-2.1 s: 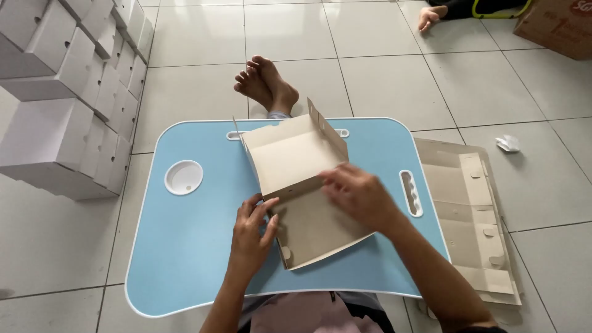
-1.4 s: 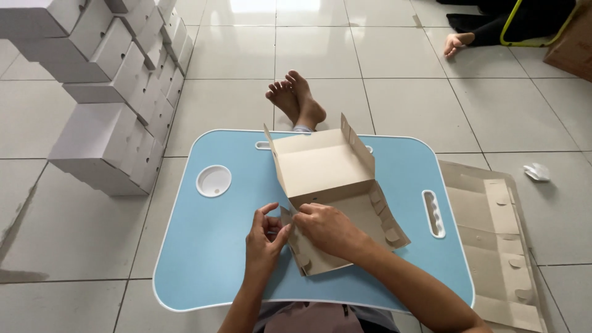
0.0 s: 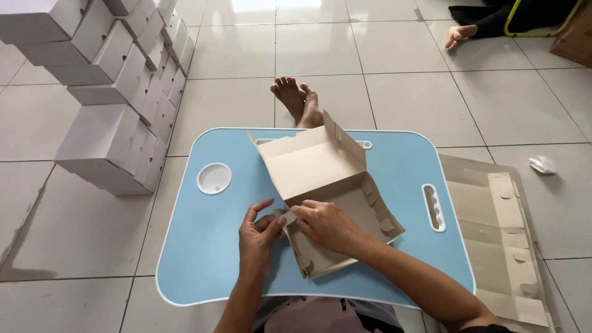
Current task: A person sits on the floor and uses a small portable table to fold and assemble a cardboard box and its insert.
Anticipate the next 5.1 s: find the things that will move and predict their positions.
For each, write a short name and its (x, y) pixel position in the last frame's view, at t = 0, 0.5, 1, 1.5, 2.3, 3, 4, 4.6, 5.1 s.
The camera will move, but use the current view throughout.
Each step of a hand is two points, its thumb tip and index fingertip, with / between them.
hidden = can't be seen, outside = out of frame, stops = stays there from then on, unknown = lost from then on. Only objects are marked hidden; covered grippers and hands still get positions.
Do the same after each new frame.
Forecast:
white cardboard box with hinged lid: (326, 192) (324, 192) (323, 190) (322, 194) (319, 198) (318, 200) (311, 188) (316, 194) (301, 200)
left hand: (284, 217)/(274, 202) (282, 218)/(275, 222) (281, 218)/(275, 223) (285, 219)/(279, 224) (273, 222)/(268, 203) (281, 213)/(264, 195) (275, 172)/(259, 146) (333, 226)/(334, 202) (335, 209)/(340, 204)
right hand: (299, 219)/(295, 215) (295, 220)/(289, 211) (294, 221)/(289, 210) (288, 234)/(285, 228) (374, 146)/(370, 131) (360, 152)/(358, 139) (354, 162)/(366, 129) (355, 198)/(384, 152) (359, 212)/(365, 181)

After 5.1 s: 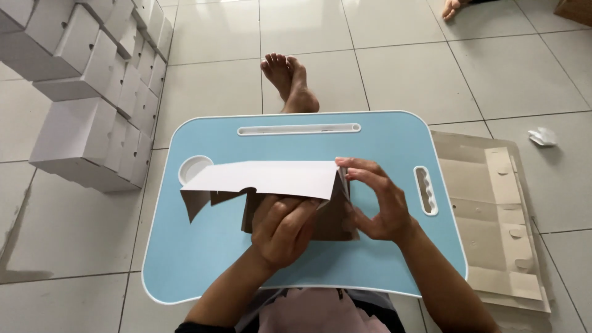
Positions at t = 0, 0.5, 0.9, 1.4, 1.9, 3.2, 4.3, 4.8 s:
white cardboard box with hinged lid: (278, 194) (284, 193) (282, 189) (282, 190) (282, 188) (295, 176) (377, 193) (364, 191)
left hand: (313, 204)/(317, 198) (323, 190)/(323, 200) (330, 198)/(328, 203) (338, 192)/(338, 200) (333, 195)/(337, 199) (343, 202)/(358, 187) (335, 200)/(328, 163) (325, 193)/(339, 192)
right hand: (342, 203)/(346, 170) (349, 195)/(342, 187) (342, 193)/(343, 188) (343, 192)/(349, 191) (343, 192)/(346, 188) (344, 180)/(369, 162) (328, 221)/(353, 184) (380, 175)/(373, 179)

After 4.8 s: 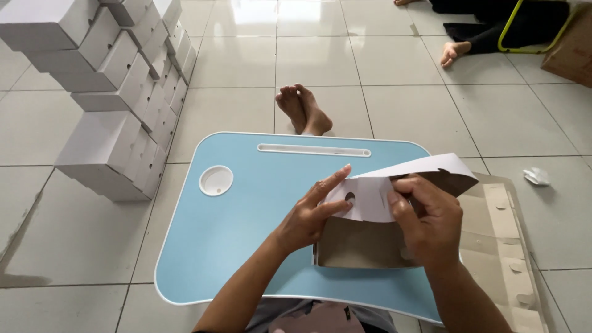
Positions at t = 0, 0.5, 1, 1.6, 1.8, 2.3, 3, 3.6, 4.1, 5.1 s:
white cardboard box with hinged lid: (379, 208) (377, 202) (389, 198) (389, 197) (384, 195) (384, 194) (389, 196) (376, 198) (355, 196) (333, 202)
left hand: (341, 209)/(356, 208) (324, 199)/(346, 200) (335, 199)/(332, 191) (333, 199)/(332, 196) (330, 196)/(329, 194) (331, 194)/(326, 193) (332, 202)/(331, 201) (331, 195)/(319, 167) (291, 186)/(299, 152) (276, 191)/(285, 177)
right hand: (395, 193)/(388, 197) (385, 184)/(386, 185) (343, 200)/(348, 199) (338, 202)/(342, 201) (342, 201)/(340, 199) (340, 202)/(340, 195) (345, 200)/(343, 195) (336, 213)/(331, 199) (386, 217)/(408, 196) (372, 186)/(370, 173)

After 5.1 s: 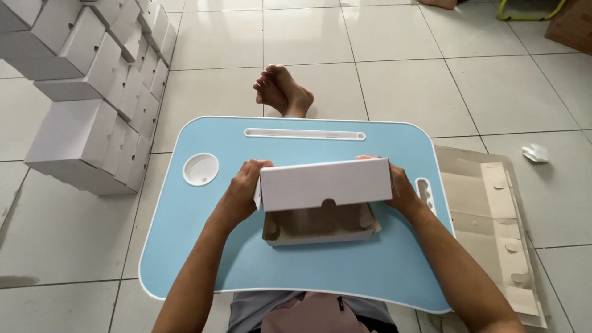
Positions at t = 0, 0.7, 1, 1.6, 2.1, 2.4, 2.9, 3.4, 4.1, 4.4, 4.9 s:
white cardboard box with hinged lid: (324, 197) (323, 228) (323, 228) (320, 226) (317, 225) (296, 232) (57, 190) (36, 145) (100, 123) stops
left hand: (264, 185)/(272, 171) (243, 218)/(274, 185) (272, 245)/(272, 216) (303, 259)/(315, 240) (273, 241)/(261, 211) (253, 253)/(242, 225) (45, 233)/(19, 227) (24, 174)/(15, 182) (75, 127)/(31, 121) (273, 217)/(268, 177) (376, 234)/(380, 196)
right hand: (365, 176)/(363, 162) (385, 202)/(364, 186) (398, 231)/(399, 197) (348, 270)/(348, 241) (351, 267)/(349, 236) (336, 270)/(331, 236) (322, 271)/(307, 242) (356, 243)/(343, 217) (350, 240)/(337, 221) (348, 235)/(338, 217) (405, 216)/(401, 195)

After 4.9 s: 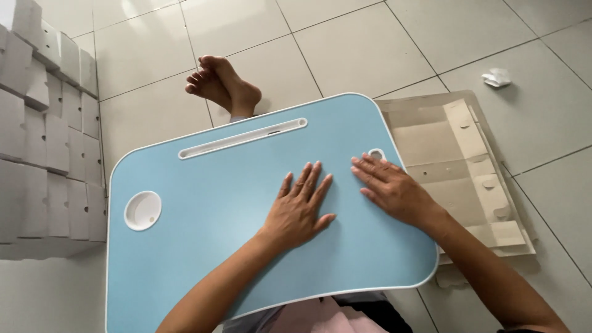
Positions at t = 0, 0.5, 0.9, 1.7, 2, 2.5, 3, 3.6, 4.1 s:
flat die-cut cardboard box blank: (444, 174) (444, 174) (444, 174) (447, 177) (445, 175) (452, 172) (457, 150) (258, 214) (251, 220)
left hand: (335, 217)/(330, 177) (386, 257)/(389, 211) (403, 273)/(410, 226) (401, 275)/(409, 229) (400, 275)/(407, 229) (396, 274)/(405, 228) (365, 222)/(359, 180) (230, 234)/(213, 199) (269, 323)/(259, 285)
right hand: (359, 190)/(350, 170) (400, 202)/(412, 179) (392, 208)/(404, 184) (421, 204)/(421, 188) (412, 206)/(411, 184) (429, 197)/(419, 191) (446, 181)/(431, 153) (249, 292)/(229, 252) (360, 320)/(326, 263)

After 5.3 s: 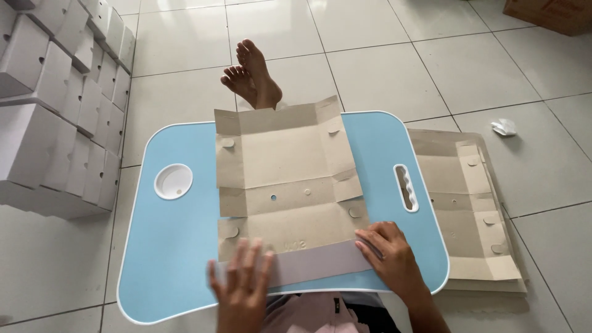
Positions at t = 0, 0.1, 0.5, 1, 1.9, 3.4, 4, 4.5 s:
flat die-cut cardboard box blank: (289, 196) (288, 196) (290, 197) (291, 195) (297, 214) (289, 210) (299, 205) (299, 203)
left hand: (259, 271)/(270, 254) (315, 291)/(300, 261) (301, 291)/(302, 262) (287, 285)/(290, 256) (247, 307)/(258, 286) (240, 260)/(214, 225) (318, 277)/(314, 239) (317, 276)/(312, 239)
right hand: (358, 244)/(358, 230) (357, 245)/(354, 225) (299, 304)/(303, 252) (299, 314)/(304, 253) (378, 290)/(363, 269) (355, 179)/(351, 174) (318, 193)/(301, 180) (287, 154)/(285, 137)

